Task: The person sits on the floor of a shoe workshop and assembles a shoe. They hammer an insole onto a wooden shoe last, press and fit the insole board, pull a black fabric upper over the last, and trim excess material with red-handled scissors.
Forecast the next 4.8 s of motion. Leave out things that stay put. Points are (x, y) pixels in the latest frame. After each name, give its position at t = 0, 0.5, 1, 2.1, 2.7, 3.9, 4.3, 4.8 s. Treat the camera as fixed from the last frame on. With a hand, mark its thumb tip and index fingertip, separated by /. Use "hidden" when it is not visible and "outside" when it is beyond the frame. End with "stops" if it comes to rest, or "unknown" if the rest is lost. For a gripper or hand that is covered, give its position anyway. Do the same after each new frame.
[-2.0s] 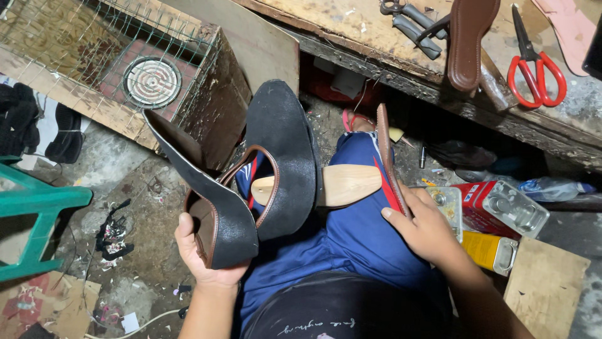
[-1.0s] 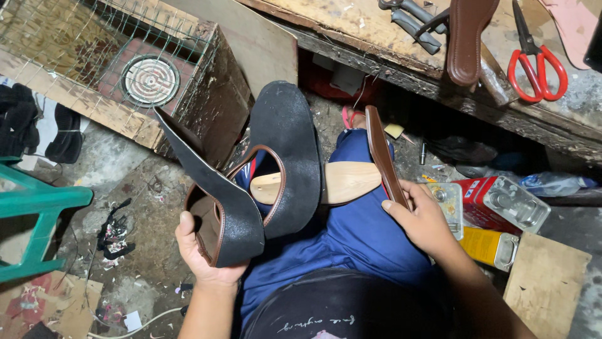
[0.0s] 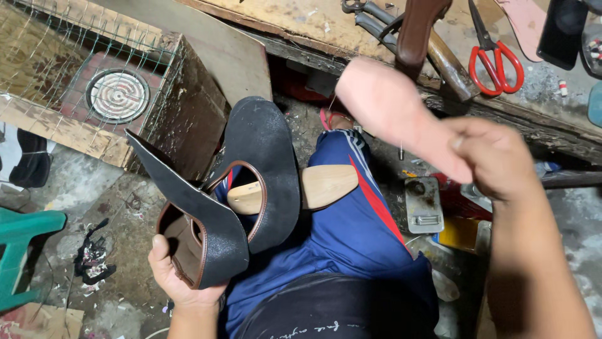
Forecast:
black shoe upper with brown lining: (199, 217) (207, 210) (228, 218) (334, 219) (110, 187) (215, 211) (225, 212) (231, 219)
black shoe upper with brown lining: (262, 169) (274, 171) (319, 176) (530, 256) (507, 243) (532, 258) (470, 196) (406, 180)
pink and brown insole: (400, 115) (484, 43) (474, 66) stops
left hand: (156, 239)/(184, 203) (161, 238)/(187, 198) (187, 233)/(215, 198) (286, 271)/(292, 228) (147, 219)/(204, 187) (254, 235)/(290, 214) (258, 233)/(292, 209) (253, 235)/(291, 208)
right hand: (457, 141)/(443, 126) (487, 63)/(490, 50) (345, 239)/(327, 188) (487, 270)/(506, 266) (410, 204)/(412, 193) (487, 253)/(501, 251) (463, 244)/(469, 243) (422, 248)/(432, 249)

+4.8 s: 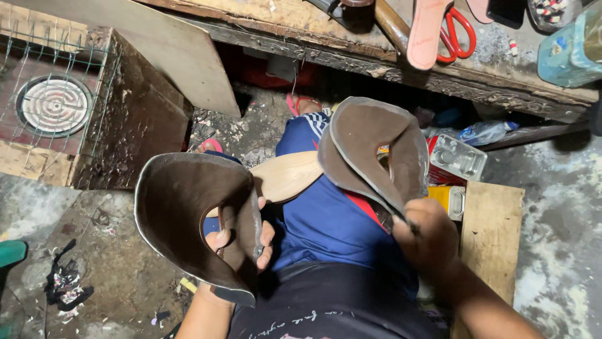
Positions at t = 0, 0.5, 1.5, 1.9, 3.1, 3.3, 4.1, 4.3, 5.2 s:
black shoe upper with brown lining: (198, 221) (219, 235) (233, 219) (218, 215) outside (10, 179) (18, 94) (15, 90) outside
black shoe upper with brown lining: (374, 155) (345, 186) (481, 189) (510, 204) hidden hidden hidden hidden hidden
left hand: (223, 235)/(262, 200) (232, 238)/(274, 208) (226, 221)/(267, 203) (211, 213)/(255, 200) outside outside outside outside outside
right hand: (398, 220)/(407, 219) (375, 249)/(381, 242) (468, 208)/(480, 210) (466, 225)/(494, 219) (310, 183)/(309, 176) (307, 179)/(306, 173) (291, 174)/(290, 165) (292, 170)/(292, 159) (301, 178)/(297, 175)

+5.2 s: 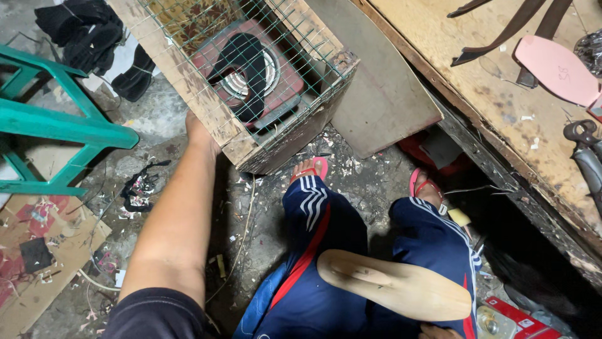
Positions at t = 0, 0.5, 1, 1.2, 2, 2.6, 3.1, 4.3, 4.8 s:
black shoe upper with brown lining: (242, 71) (243, 78) (209, 92) (159, 169) outside outside outside outside outside
left hand: (206, 90)/(212, 84) (216, 97)/(214, 93) (198, 129)/(182, 129) (175, 210)/(140, 203) outside outside outside outside outside
right hand: (403, 326)/(399, 314) (409, 318)/(404, 307) (422, 331)/(427, 323) outside/(433, 338) outside outside outside outside outside

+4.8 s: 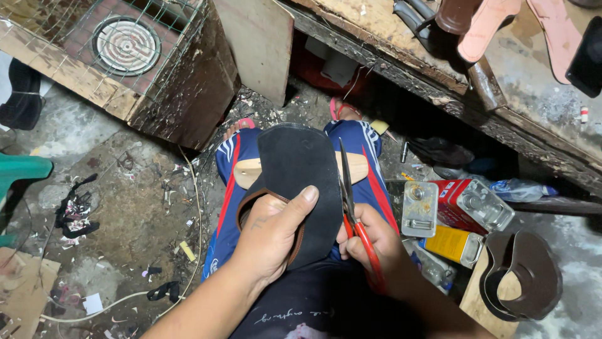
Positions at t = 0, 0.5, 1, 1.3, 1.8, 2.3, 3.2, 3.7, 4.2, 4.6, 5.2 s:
black shoe upper with brown lining: (296, 181) (300, 183) (301, 183) (301, 185) (299, 184) (301, 188) (303, 187) (302, 190) (306, 194) (308, 197) (316, 197)
red-handled scissors: (355, 221) (355, 220) (356, 222) (356, 221) (356, 222) (359, 217) (363, 217) (364, 219) (368, 215) (372, 216) (376, 214)
left hand: (310, 192)/(328, 211) (311, 196)/(327, 214) (311, 197)/(328, 208) (313, 199)/(328, 215) (310, 197)/(326, 216) (312, 199)/(316, 233) (310, 198)/(326, 217) (308, 201)/(319, 213) (306, 206)/(284, 238) (304, 207)/(318, 205) (307, 199)/(328, 207)
right hand: (347, 244)/(341, 226) (346, 240)/(340, 221) (345, 241)/(342, 223) (345, 241)/(342, 222) (347, 241)/(344, 229) (348, 233)/(342, 215) (352, 234)/(349, 219) (354, 235)/(349, 220) (359, 236)/(353, 217) (368, 244)/(362, 221) (367, 240)/(361, 218)

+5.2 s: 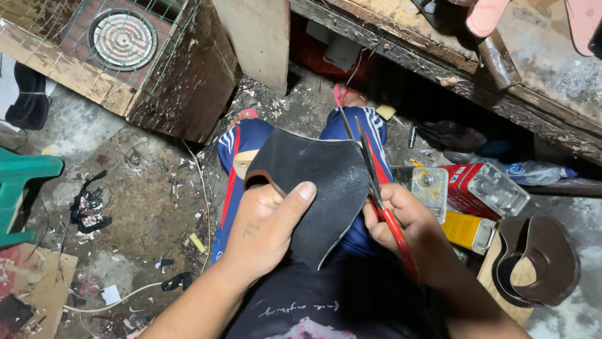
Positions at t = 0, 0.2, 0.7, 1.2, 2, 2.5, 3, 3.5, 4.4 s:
black shoe upper with brown lining: (315, 186) (314, 185) (305, 176) (305, 177) (298, 173) (302, 177) (302, 177) (312, 182) (313, 185)
red-handled scissors: (380, 202) (380, 202) (383, 205) (380, 204) (387, 210) (386, 213) (387, 214) (383, 217) (381, 214)
left hand: (306, 189)/(328, 197) (302, 186)/(326, 196) (285, 170)/(305, 185) (294, 174)/(306, 192) (288, 171)/(308, 176) (294, 174)/(302, 195) (296, 175)/(292, 205) (304, 177)/(299, 200) (307, 182)/(317, 198)
right hand: (372, 230)/(365, 207) (373, 230)/(364, 205) (379, 239)/(371, 215) (376, 234)/(368, 214) (391, 240)/(382, 218) (386, 249)/(379, 222) (389, 246)/(382, 221) (382, 249)/(375, 221) (388, 241)/(382, 223)

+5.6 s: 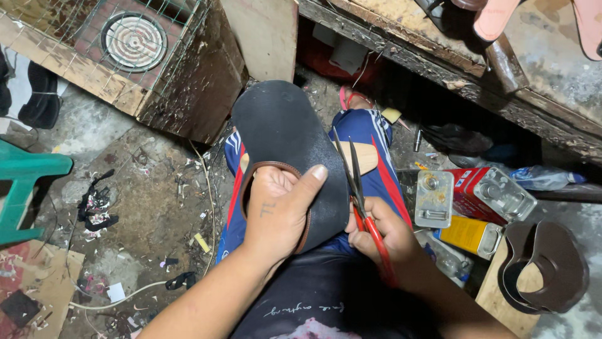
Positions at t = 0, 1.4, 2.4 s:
black shoe upper with brown lining: (287, 155) (278, 159) (325, 201)
red-handled scissors: (361, 209) (415, 168) (576, 57)
left hand: (319, 173)/(321, 171) (318, 190)/(322, 164) (342, 242)/(336, 217)
right hand: (353, 236)/(352, 223) (397, 190)/(417, 168) (387, 251)/(380, 216)

